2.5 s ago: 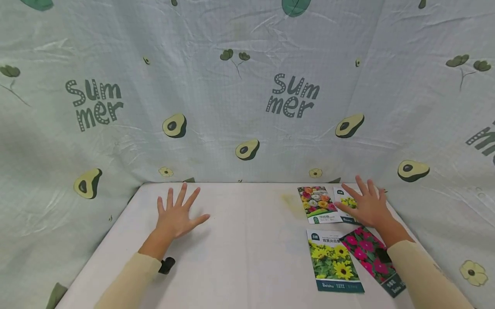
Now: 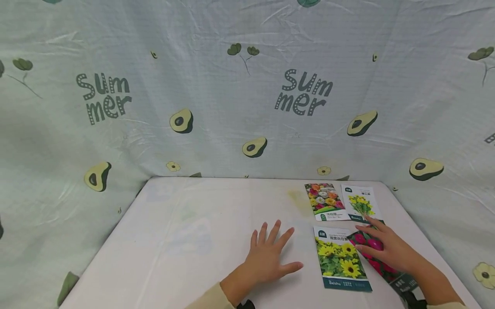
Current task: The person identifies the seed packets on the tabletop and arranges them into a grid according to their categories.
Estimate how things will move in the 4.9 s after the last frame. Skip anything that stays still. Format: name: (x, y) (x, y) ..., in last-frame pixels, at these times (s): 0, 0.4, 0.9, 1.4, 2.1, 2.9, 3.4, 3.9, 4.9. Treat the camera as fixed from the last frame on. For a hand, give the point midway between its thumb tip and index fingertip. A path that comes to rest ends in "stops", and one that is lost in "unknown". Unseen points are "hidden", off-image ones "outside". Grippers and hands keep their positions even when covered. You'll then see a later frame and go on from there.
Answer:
right hand: (351, 238) (353, 243) (353, 246) (354, 248) (354, 247) (355, 247) (355, 246) (355, 247) (358, 250)

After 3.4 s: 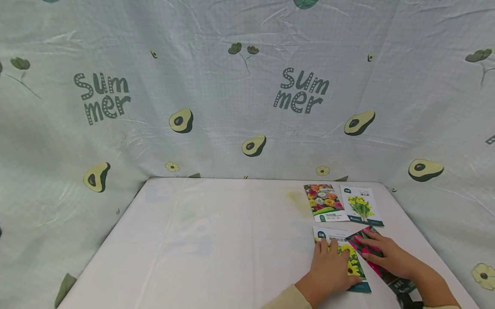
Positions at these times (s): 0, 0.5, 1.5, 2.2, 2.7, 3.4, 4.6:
yellow sunflower seed packet: (340, 258) (340, 258) (340, 258) (340, 258) (337, 259) (333, 259) (323, 259)
left hand: (353, 266) (353, 267) (355, 267) (355, 267) (353, 267) (351, 265) (341, 267)

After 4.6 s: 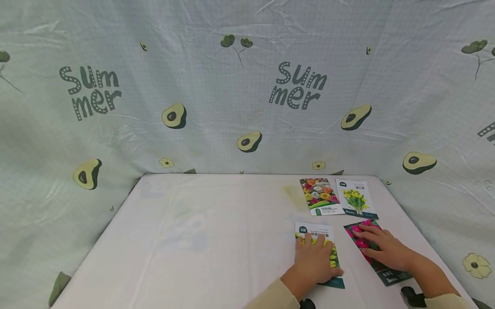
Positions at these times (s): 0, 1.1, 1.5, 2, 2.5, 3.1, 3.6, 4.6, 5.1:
yellow sunflower seed packet: (319, 253) (306, 255) (301, 256) (295, 255) (291, 256) (285, 256) (278, 255) (270, 254) (265, 253)
left hand: (336, 260) (323, 260) (318, 261) (312, 260) (307, 261) (300, 260) (294, 260) (285, 259) (280, 258)

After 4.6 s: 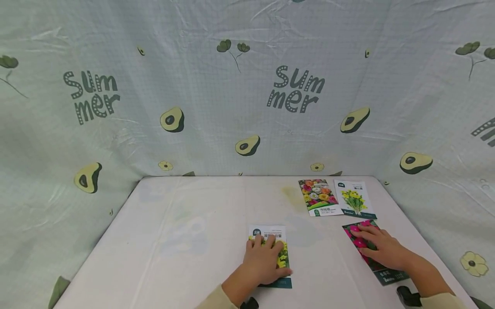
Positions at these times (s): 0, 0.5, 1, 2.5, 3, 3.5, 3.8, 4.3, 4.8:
yellow sunflower seed packet: (269, 255) (265, 254) (260, 255) (245, 255) stops
left hand: (285, 260) (279, 259) (275, 259) (261, 257) stops

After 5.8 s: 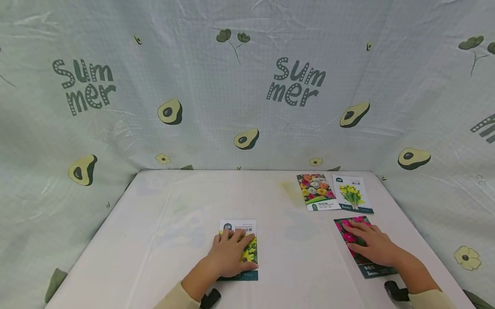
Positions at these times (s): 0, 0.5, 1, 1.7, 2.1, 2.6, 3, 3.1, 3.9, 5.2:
dark seed packet with pink flowers: (364, 245) (361, 247) (357, 247) (351, 247) (348, 247) (343, 247) (341, 247) (340, 247) (332, 246) (317, 246)
right hand: (341, 236) (337, 237) (334, 238) (328, 239) (325, 239) (321, 240) (319, 240) (318, 240) (310, 239) (296, 239)

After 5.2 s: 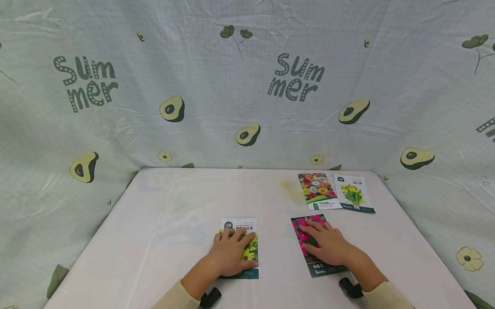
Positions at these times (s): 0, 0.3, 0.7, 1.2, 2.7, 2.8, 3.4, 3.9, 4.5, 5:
dark seed packet with pink flowers: (318, 245) (316, 244) (312, 245) (308, 245) (297, 247) (297, 247) (296, 247) (294, 246) (291, 246) (288, 246)
right hand: (297, 237) (295, 238) (292, 237) (287, 238) (275, 240) (275, 240) (275, 240) (273, 239) (270, 238) (268, 239)

